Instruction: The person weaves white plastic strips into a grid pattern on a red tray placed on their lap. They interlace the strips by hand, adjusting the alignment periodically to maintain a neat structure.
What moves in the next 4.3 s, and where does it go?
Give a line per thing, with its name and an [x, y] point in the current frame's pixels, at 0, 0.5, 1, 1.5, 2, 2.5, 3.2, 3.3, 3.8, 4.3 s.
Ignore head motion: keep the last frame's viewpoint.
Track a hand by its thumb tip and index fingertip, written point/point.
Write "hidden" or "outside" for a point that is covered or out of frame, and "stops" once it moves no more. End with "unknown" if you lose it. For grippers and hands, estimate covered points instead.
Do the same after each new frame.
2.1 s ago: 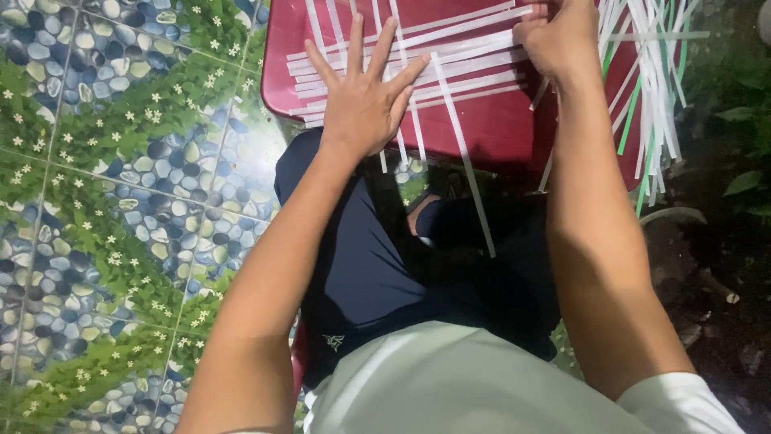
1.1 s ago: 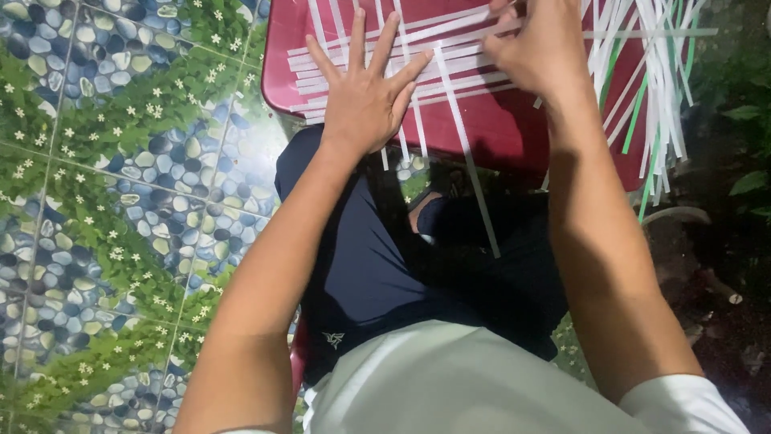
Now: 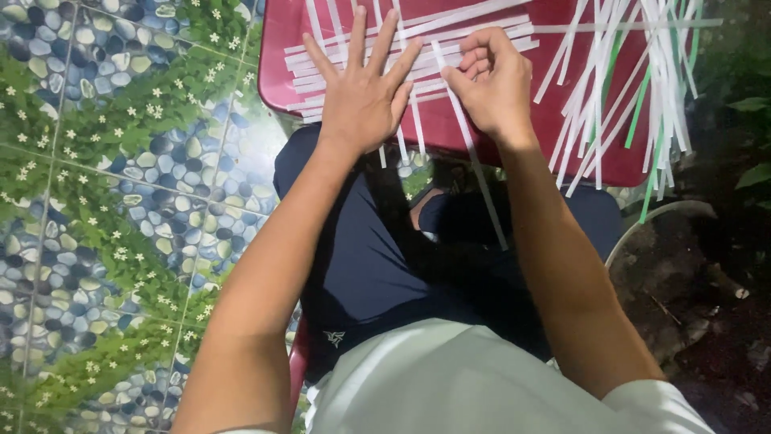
white plastic strip: [470, 146] [467, 145] [467, 145] [479, 144] [478, 139] [467, 142] [479, 139] [478, 139] [478, 137] [475, 130]
left hand: [417, 81]/[426, 35] [416, 82]/[426, 34] [414, 81]/[425, 34] [413, 78]/[427, 35] [412, 79]/[424, 35] [412, 80]/[424, 35] [416, 78]/[415, 23] stops
right hand: [445, 70]/[460, 51] [488, 36]/[529, 10] [512, 20]/[541, 12] [443, 49]/[462, 19] [433, 47]/[459, 19] [441, 50]/[463, 19] [437, 42]/[460, 38] [438, 44]/[458, 40] [446, 43]/[461, 54] [479, 178]/[492, 165]

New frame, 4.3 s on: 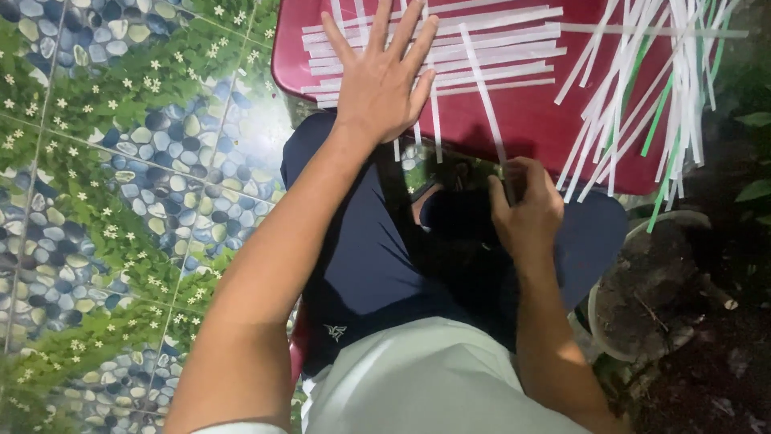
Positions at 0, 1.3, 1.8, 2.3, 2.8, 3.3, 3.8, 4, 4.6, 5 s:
white plastic strip: [494, 128] [488, 120] [488, 120] [493, 118] [491, 116] [497, 98] [494, 103] [495, 103] [465, 75] [464, 81]
left hand: [438, 70]/[438, 12] [438, 70]/[452, 20] stops
right hand: [494, 178]/[509, 166] outside outside [456, 16]/[486, 7] [460, 11]/[487, 7] [501, 75]/[517, 64] [509, 126]/[505, 114] [507, 122]/[508, 109] [474, 97]/[466, 85] [476, 117]/[473, 102]

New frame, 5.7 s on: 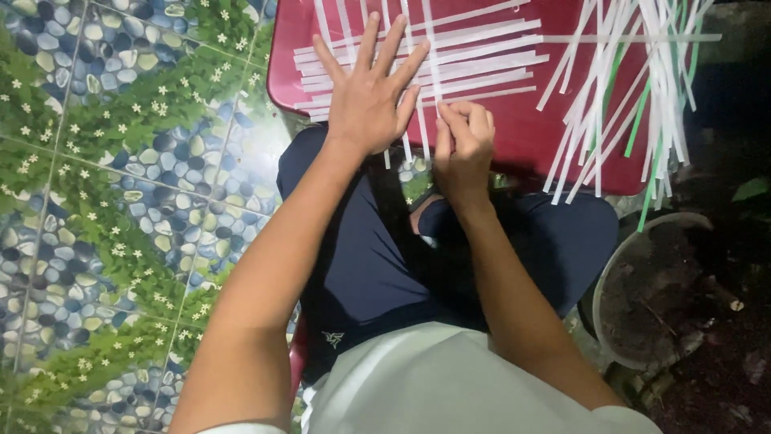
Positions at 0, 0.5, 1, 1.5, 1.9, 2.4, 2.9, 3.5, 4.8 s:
left hand: [424, 84]/[432, 38] [420, 81]/[424, 32] [391, 3]/outside [394, 40]/outside stops
right hand: [449, 119]/[440, 104] [454, 119]/[449, 92] [448, 118]/[444, 12] [444, 121]/[431, 16] [450, 127]/[429, 27] [439, 117]/[421, 22] [429, 119]/[421, 25] [426, 103]/[407, 64] [430, 116]/[414, 53]

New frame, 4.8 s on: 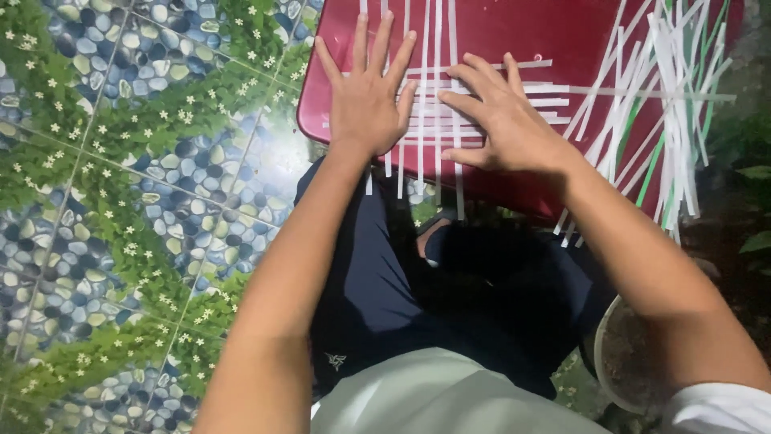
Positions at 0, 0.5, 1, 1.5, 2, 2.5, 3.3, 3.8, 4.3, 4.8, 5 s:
left hand: [421, 79]/[418, 29] [414, 78]/[417, 29] [410, 78]/[417, 29] [409, 78]/[417, 28] [410, 78]/[416, 30] [411, 78]/[417, 28] [411, 78]/[416, 28] [412, 77]/[416, 28] [418, 88]/[422, 38] [446, 163]/[435, 70] [454, 173]/[430, 71]
right hand: [450, 154]/[440, 95] [425, 136]/[434, 89] [420, 137]/[432, 84] [414, 135]/[424, 66] [430, 149]/[428, 77] [466, 165]/[456, 66] [470, 149]/[451, 72] [452, 152]/[449, 73] [449, 151]/[447, 76] [447, 159]/[447, 68] [433, 162]/[431, 67]

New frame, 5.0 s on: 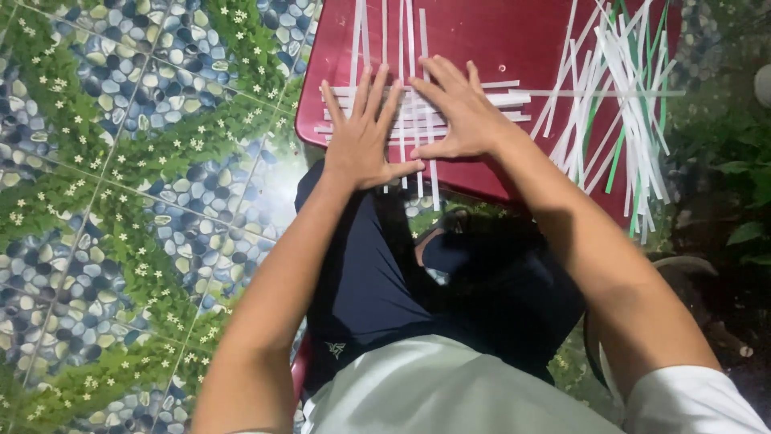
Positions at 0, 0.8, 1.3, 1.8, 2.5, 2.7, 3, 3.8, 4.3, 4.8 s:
white plastic strip: [429, 110] [425, 113] [432, 140] [434, 140] [440, 143] [441, 144] [441, 138] stops
woven grid of white strips: [418, 113] [412, 118] [418, 146] [418, 145] [423, 147] [424, 149] [421, 142] [424, 140] stops
left hand: [430, 163]/[403, 78] [441, 176]/[385, 117] [447, 213]/[392, 148] [407, 183]/[390, 114] [436, 164]/[422, 97] [438, 162]/[427, 97] [430, 138]/[428, 91] [421, 129]/[428, 92] [419, 127]/[428, 92] [415, 125]/[422, 88]
right hand: [412, 157]/[405, 76] [408, 147]/[404, 91] [414, 180]/[409, 126] [414, 176]/[410, 125] [428, 185]/[427, 115] [437, 179]/[431, 116] [439, 176]/[441, 105] [435, 169]/[434, 99] [430, 176]/[434, 102] [420, 182]/[420, 112]

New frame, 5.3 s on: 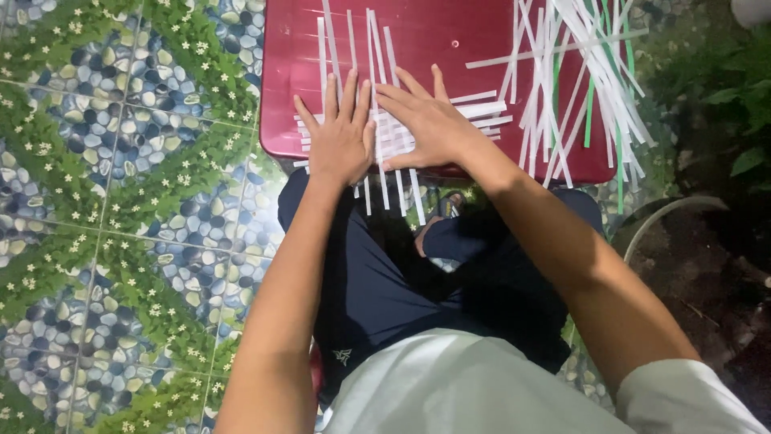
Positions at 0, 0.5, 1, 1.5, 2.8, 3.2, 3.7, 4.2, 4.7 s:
white plastic strip: hidden hidden hidden hidden [543, 87] [556, 113] [572, 124] [675, 235] [520, 191]
left hand: [375, 120]/[368, 79] [374, 118]/[368, 79] [374, 118]/[369, 78] [374, 117]/[368, 78] [376, 114]/[372, 73] [371, 121]/[365, 80] [388, 128]/[379, 82] [436, 174]/[452, 143] [433, 168]/[445, 146]
right hand: [384, 171]/[373, 95] [384, 169]/[371, 93] [388, 166]/[383, 98] [396, 168]/[389, 91] [531, 168]/[543, 149] [511, 199]/[526, 169] [574, 183]/[571, 176] outside [514, 158]/[510, 137]

